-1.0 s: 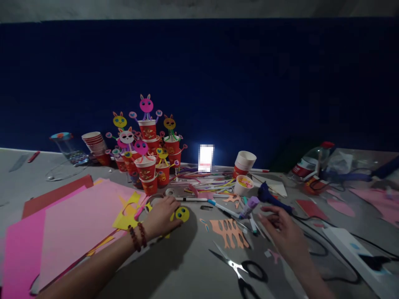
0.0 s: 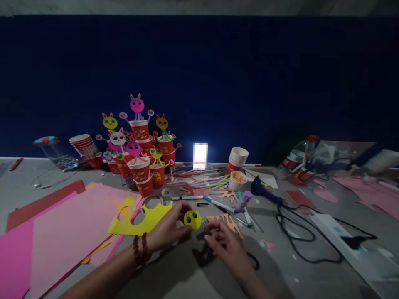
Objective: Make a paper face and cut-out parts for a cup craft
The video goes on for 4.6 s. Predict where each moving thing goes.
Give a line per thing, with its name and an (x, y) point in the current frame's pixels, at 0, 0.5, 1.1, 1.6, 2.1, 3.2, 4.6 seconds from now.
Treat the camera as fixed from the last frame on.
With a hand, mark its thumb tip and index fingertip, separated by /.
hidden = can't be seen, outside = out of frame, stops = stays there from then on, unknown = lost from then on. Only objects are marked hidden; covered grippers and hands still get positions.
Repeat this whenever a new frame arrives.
round yellow paper face: (193, 220) (207, 219) (194, 223) (209, 226) (184, 187) (205, 223) (195, 218)
purple and white glue stick: (242, 202) (242, 202) (247, 198) (217, 214) (216, 220) (217, 211) (218, 223)
left hand: (191, 227)/(192, 212) (205, 230)/(204, 212) (193, 213)/(202, 216) (218, 231)/(232, 217) (190, 191)/(191, 194) (210, 228)/(211, 211) (197, 216)/(197, 220)
right hand: (207, 234)/(207, 230) (215, 231)/(212, 232) (243, 199)/(245, 197) (214, 219)/(210, 218) (215, 225)/(213, 223) (210, 214)/(215, 206) (214, 224)/(211, 215)

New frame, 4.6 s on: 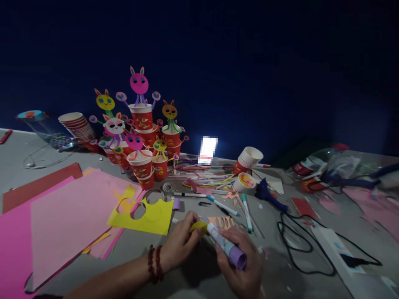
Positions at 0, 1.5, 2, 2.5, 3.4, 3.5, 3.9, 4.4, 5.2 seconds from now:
purple and white glue stick: (227, 247) (228, 236) (227, 229) (220, 228) (224, 228) (222, 227) (220, 226) (226, 229) (227, 233)
right hand: (221, 242)/(219, 234) (224, 234)/(223, 229) (220, 228)/(220, 226) (217, 229)/(218, 228) (217, 226)/(219, 226) (217, 227)/(218, 226) (217, 226)/(220, 225) (220, 228)/(223, 226) (221, 229)/(224, 228)

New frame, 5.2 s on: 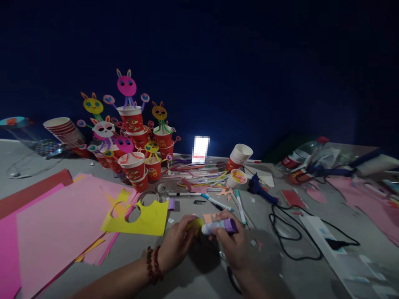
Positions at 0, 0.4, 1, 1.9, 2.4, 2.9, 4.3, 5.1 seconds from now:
round yellow paper face: (196, 224) (196, 223) (193, 223) (195, 223) (193, 221) (186, 211) (196, 194) (203, 205)
purple and white glue stick: (219, 227) (219, 225) (214, 223) (218, 224) (231, 227) (243, 224) (206, 232) (203, 232)
purple glue stick cap: (171, 204) (171, 204) (171, 204) (171, 204) (171, 204) hidden (192, 214) hidden
left hand: (192, 227)/(198, 219) (192, 226)/(198, 218) (192, 226)/(198, 218) (193, 227)/(199, 220) (192, 223)/(196, 218) (188, 208)/(187, 204) (194, 191)/(195, 192) (202, 203)/(204, 205)
right hand: (214, 223)/(216, 222) (214, 223)/(217, 221) (210, 223)/(213, 221) (213, 222)/(216, 220) (226, 224)/(228, 221) (251, 226)/(246, 220) (206, 237)/(203, 225) (202, 239)/(202, 232)

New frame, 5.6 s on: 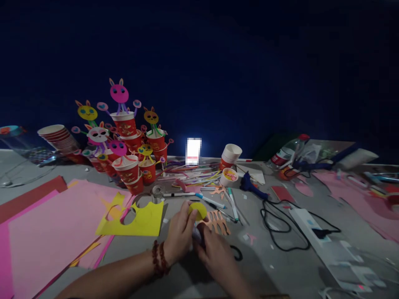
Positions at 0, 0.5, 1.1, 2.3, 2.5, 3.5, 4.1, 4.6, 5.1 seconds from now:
round yellow paper face: (198, 211) (191, 212) (183, 212) (182, 209) (182, 210) (191, 227) stops
purple and white glue stick: (197, 235) (225, 199) (215, 196) stops
purple glue stick cap: hidden (218, 192) (225, 201) stops
right hand: (198, 242)/(197, 237) (220, 205)/(220, 201) (193, 226)/(190, 224) (200, 220)/(198, 219) (201, 221)/(195, 219) (192, 211)/(195, 211) (191, 211)/(193, 212) stops

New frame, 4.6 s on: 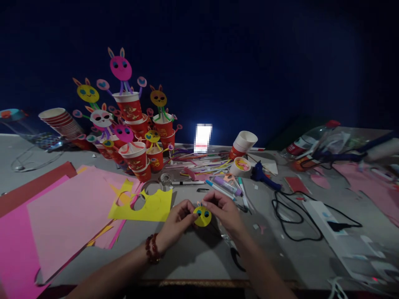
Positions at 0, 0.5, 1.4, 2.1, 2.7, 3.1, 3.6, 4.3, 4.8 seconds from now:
round yellow paper face: (202, 216) (202, 217) (202, 217) (189, 200) (194, 207) (199, 215) (199, 214) stops
small paper ear: (199, 204) (199, 204) (199, 205) (185, 190) (191, 197) (196, 203) stops
left hand: (200, 213)/(192, 216) (200, 213)/(192, 216) (200, 213)/(193, 216) (185, 197)/(181, 199) (190, 204)/(186, 206) (196, 210)/(191, 213) stops

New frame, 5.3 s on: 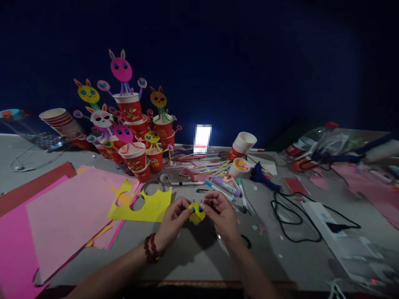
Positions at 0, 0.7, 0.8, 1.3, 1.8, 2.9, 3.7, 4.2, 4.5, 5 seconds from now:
right hand: (201, 204)/(206, 198) (198, 207)/(201, 201) (197, 208)/(200, 202) (197, 210)/(200, 204) (198, 209)/(201, 203) (198, 209)/(201, 204) stops

